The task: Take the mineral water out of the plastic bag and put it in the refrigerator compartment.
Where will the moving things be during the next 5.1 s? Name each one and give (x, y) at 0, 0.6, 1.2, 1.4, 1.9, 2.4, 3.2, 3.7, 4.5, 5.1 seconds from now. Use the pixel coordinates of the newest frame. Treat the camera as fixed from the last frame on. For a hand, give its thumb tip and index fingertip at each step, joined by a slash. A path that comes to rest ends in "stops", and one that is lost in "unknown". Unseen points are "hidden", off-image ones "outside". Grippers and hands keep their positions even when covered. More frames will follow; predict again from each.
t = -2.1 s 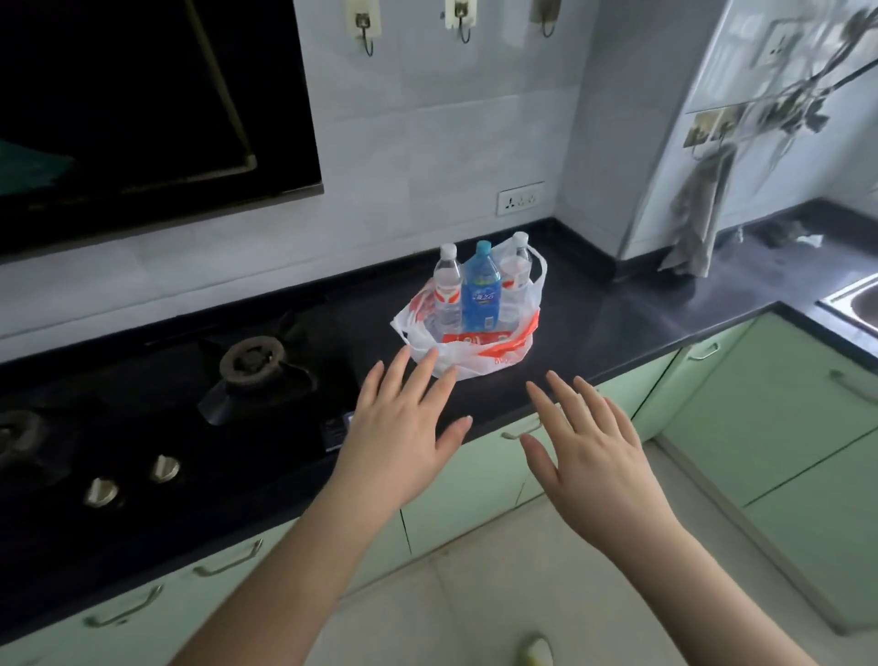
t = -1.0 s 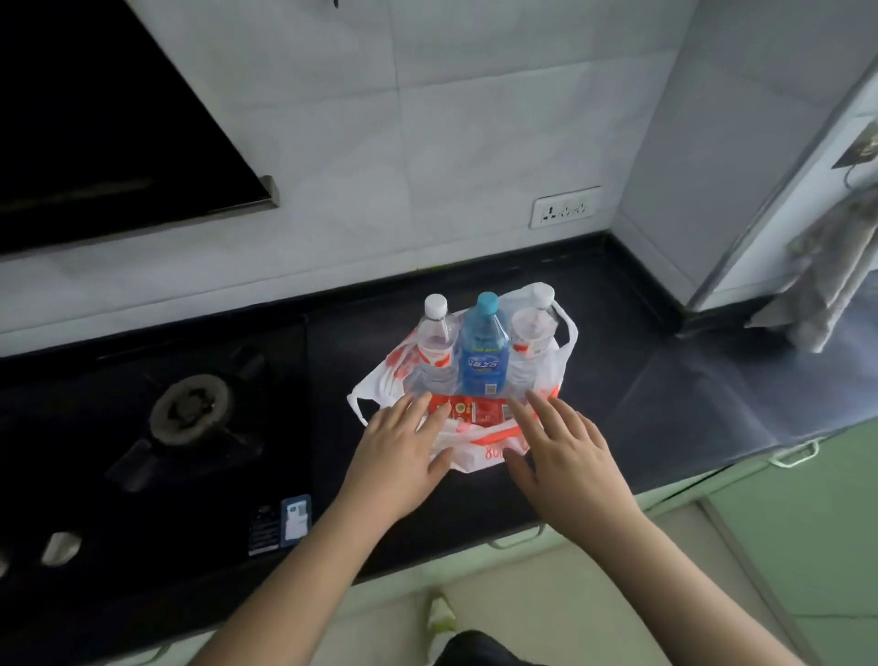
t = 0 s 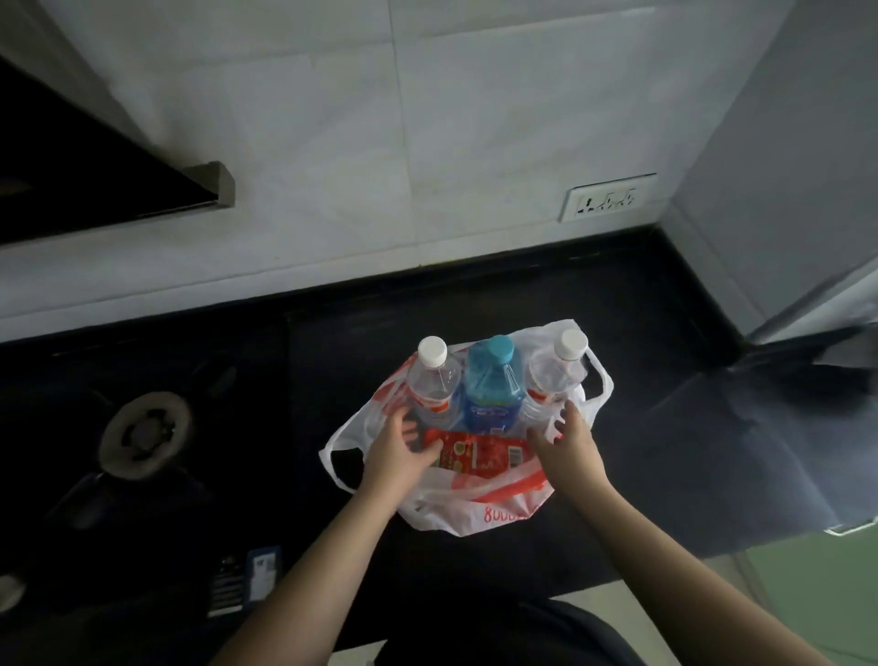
clear water bottle with red and white label: (435, 389) (436, 389) (408, 405) (378, 416) (328, 476) outside hidden hidden hidden hidden
clear water bottle with red and white label: (553, 380) (553, 380) (576, 427) (608, 426) (609, 508) outside hidden hidden hidden hidden
left hand: (443, 445)/(416, 407) (465, 416)/(439, 390) (447, 445)/(424, 415) (432, 466)/(417, 418) (345, 548)/(409, 466) outside/(489, 635) unknown
right hand: (531, 423)/(549, 398) (520, 397)/(547, 383) (533, 465)/(559, 432) (548, 472)/(567, 431) (635, 586)/(545, 508) outside/(680, 630) unknown

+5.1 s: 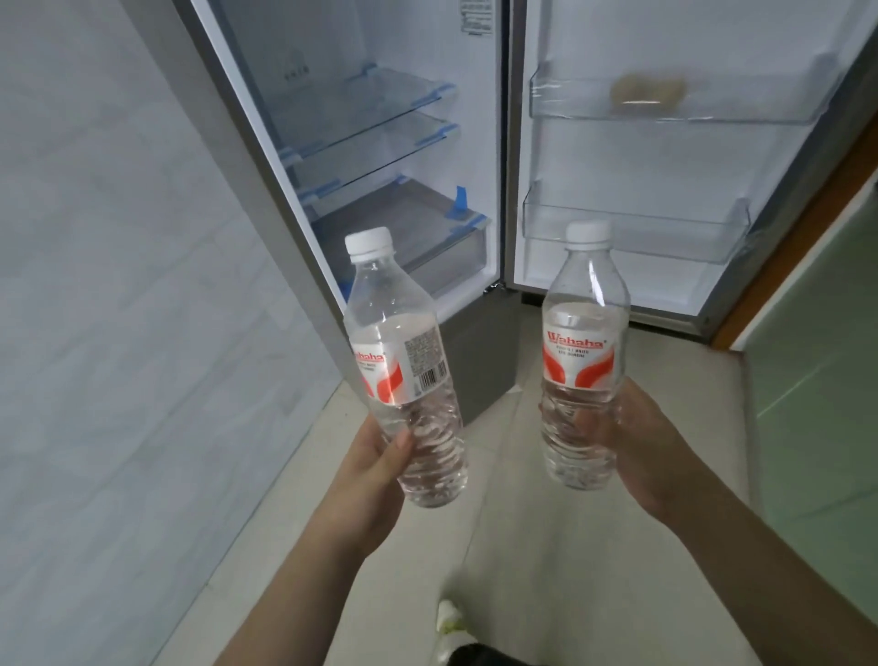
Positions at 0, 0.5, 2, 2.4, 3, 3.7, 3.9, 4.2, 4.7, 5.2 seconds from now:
clear water bottle with red and white label: (406, 373) (350, 240) (349, 62) (316, 40) (308, 41) (296, 47) stops
clear water bottle with red and white label: (583, 358) (491, 211) (411, 41) (369, 17) (337, 15) (325, 40) stops
left hand: (424, 419)/(434, 404) (360, 271)/(373, 273) (376, 92)/(358, 91) (342, 68)/(323, 68) (336, 56)/(312, 57) (323, 66)/(303, 59) (324, 65)/(304, 57) (323, 65)/(304, 57) (321, 70)/(297, 67) (352, 110)/(325, 86)
right hand: (575, 418)/(551, 377) (475, 252)/(480, 256) (408, 69)/(402, 68) (366, 47)/(366, 42) (345, 33)/(338, 29) (343, 65)/(335, 57) (338, 61)/(333, 49) (332, 58)/(329, 47) (338, 53)/(342, 42) (358, 85)/(364, 81)

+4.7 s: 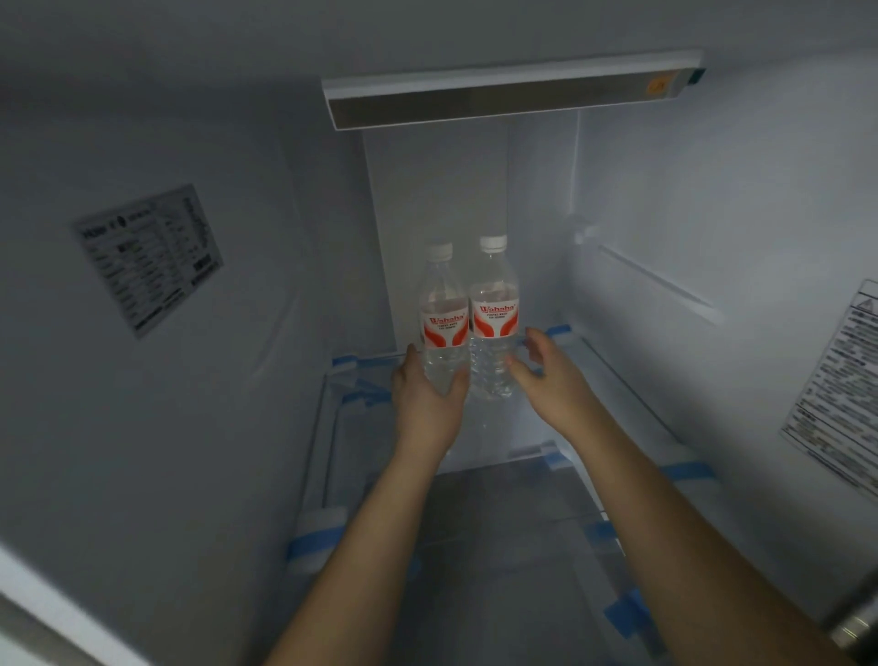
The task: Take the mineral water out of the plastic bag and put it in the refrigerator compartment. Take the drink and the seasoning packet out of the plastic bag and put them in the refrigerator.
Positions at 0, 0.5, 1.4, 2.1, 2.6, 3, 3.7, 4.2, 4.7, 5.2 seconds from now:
left hand: (465, 368)/(434, 347) (481, 476)/(450, 418) outside outside unknown
right hand: (502, 352)/(520, 325) (511, 432)/(529, 408) outside outside unknown

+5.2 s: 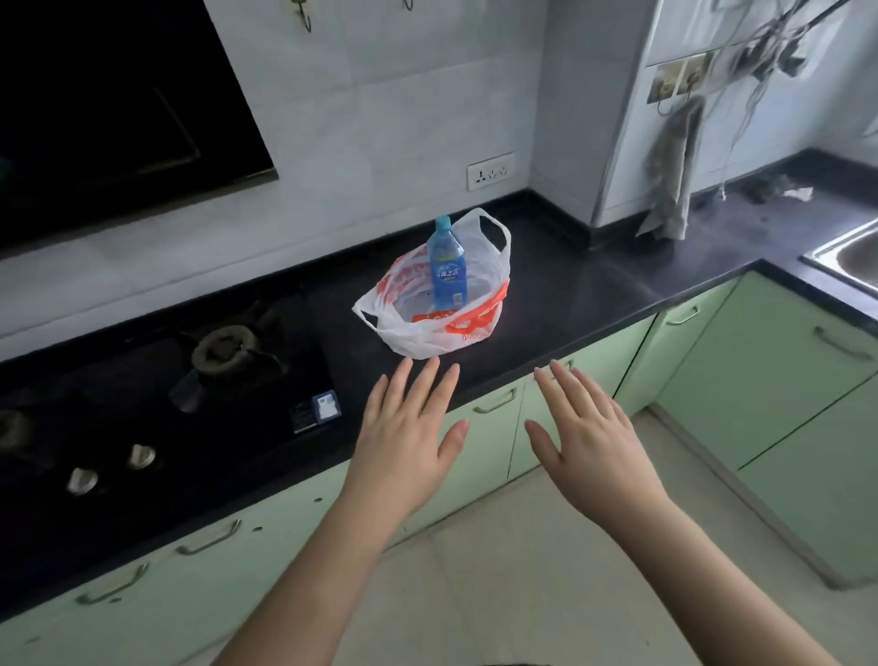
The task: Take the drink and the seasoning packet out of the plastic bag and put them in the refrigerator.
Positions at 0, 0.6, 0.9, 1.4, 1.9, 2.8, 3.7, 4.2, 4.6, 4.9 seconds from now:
blue drink bottle: (447, 266) (447, 266) (447, 266) (447, 266) (446, 265) (444, 266) (435, 271) (415, 259) (389, 252) (370, 253)
red seasoning packet: (434, 316) (434, 316) (434, 316) (434, 316) (434, 316) (434, 316) (454, 316) (447, 317) (442, 311) (439, 283)
left hand: (461, 416)/(447, 371) (451, 345)/(440, 320) (437, 311)/(430, 296) (440, 286)/(425, 262) (460, 271)/(421, 259) (468, 259)/(425, 254) (456, 268)/(423, 262) (434, 256)/(400, 246) (409, 248)/(373, 237) (388, 252)/(350, 236)
right hand: (530, 420)/(541, 367) (484, 338)/(494, 303) (458, 309)/(468, 282) (468, 295)/(467, 282) (468, 296)/(465, 294) (463, 323)/(471, 303) (461, 314)/(464, 310) (465, 311)/(460, 308) (444, 309)/(435, 303) (439, 275)/(444, 274)

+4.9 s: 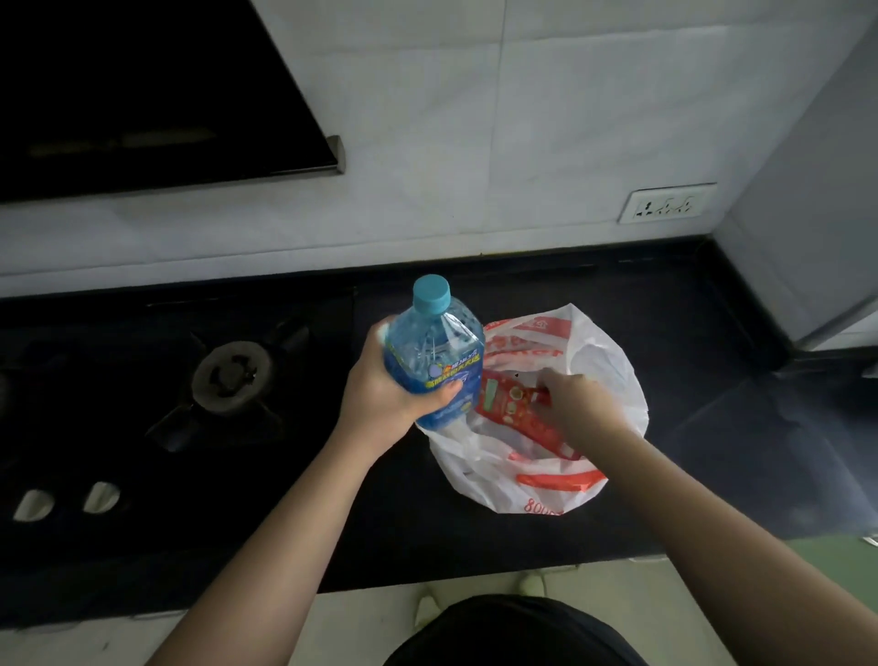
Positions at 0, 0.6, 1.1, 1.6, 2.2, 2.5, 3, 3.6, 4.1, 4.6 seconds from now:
blue drink bottle: (435, 354) (378, 376) (350, 442) (389, 633) outside hidden hidden hidden hidden hidden
red seasoning packet: (528, 413) (553, 418) (554, 458) (588, 521) outside hidden hidden hidden hidden hidden
left hand: (460, 386)/(412, 324) (386, 407)/(379, 345) (367, 476)/(348, 400) outside/(360, 567) unknown
right hand: (533, 394)/(540, 389) (583, 400)/(583, 390) (568, 419)/(566, 396) (569, 465)/(555, 430) outside outside unknown

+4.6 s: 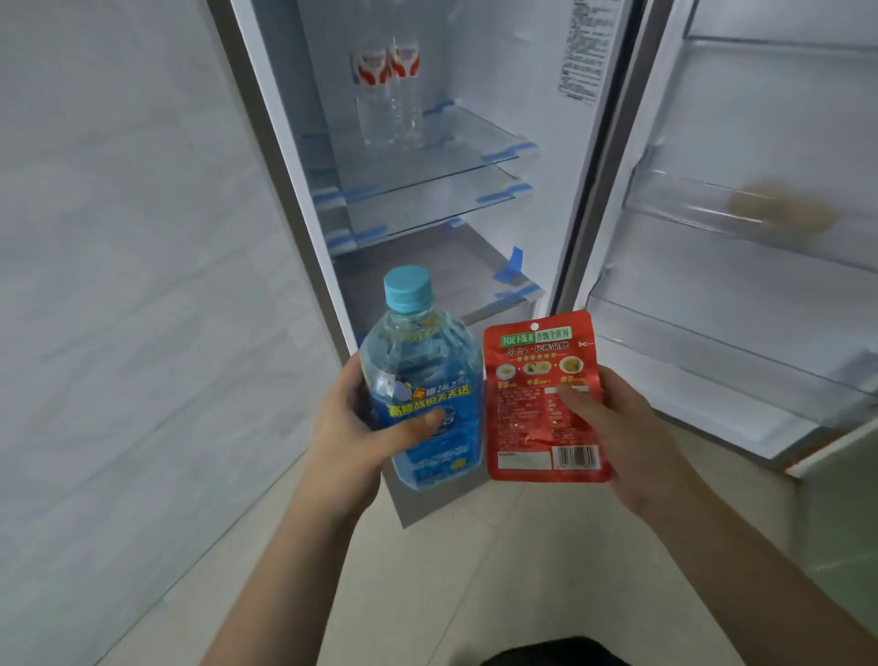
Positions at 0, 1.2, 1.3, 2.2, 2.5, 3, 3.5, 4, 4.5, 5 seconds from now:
blue drink bottle: (423, 383) (453, 217) (441, 210) (384, 172) (380, 172) (375, 188) (376, 189) (391, 185) (420, 160) (431, 110)
red seasoning packet: (546, 398) (544, 221) (531, 219) (464, 254) (456, 262) (433, 261) (421, 261) (433, 208) stops
left hand: (436, 414)/(410, 353) (480, 214)/(432, 213) (466, 209)/(423, 206) (400, 182)/(375, 168) (398, 166)/(370, 176) (391, 190)/(365, 186) (393, 179)/(365, 192) (404, 183)/(377, 181) (428, 169)/(408, 154) (440, 108)/(420, 105)
right hand: (561, 381)/(559, 365) (532, 240)/(529, 236) (523, 236)/(520, 232) (470, 267)/(470, 271) (461, 274)/(461, 279) (434, 276)/(433, 273) (422, 272)/(418, 276) (439, 241)/(435, 230) (435, 149)/(424, 131) (442, 100)/(433, 76)

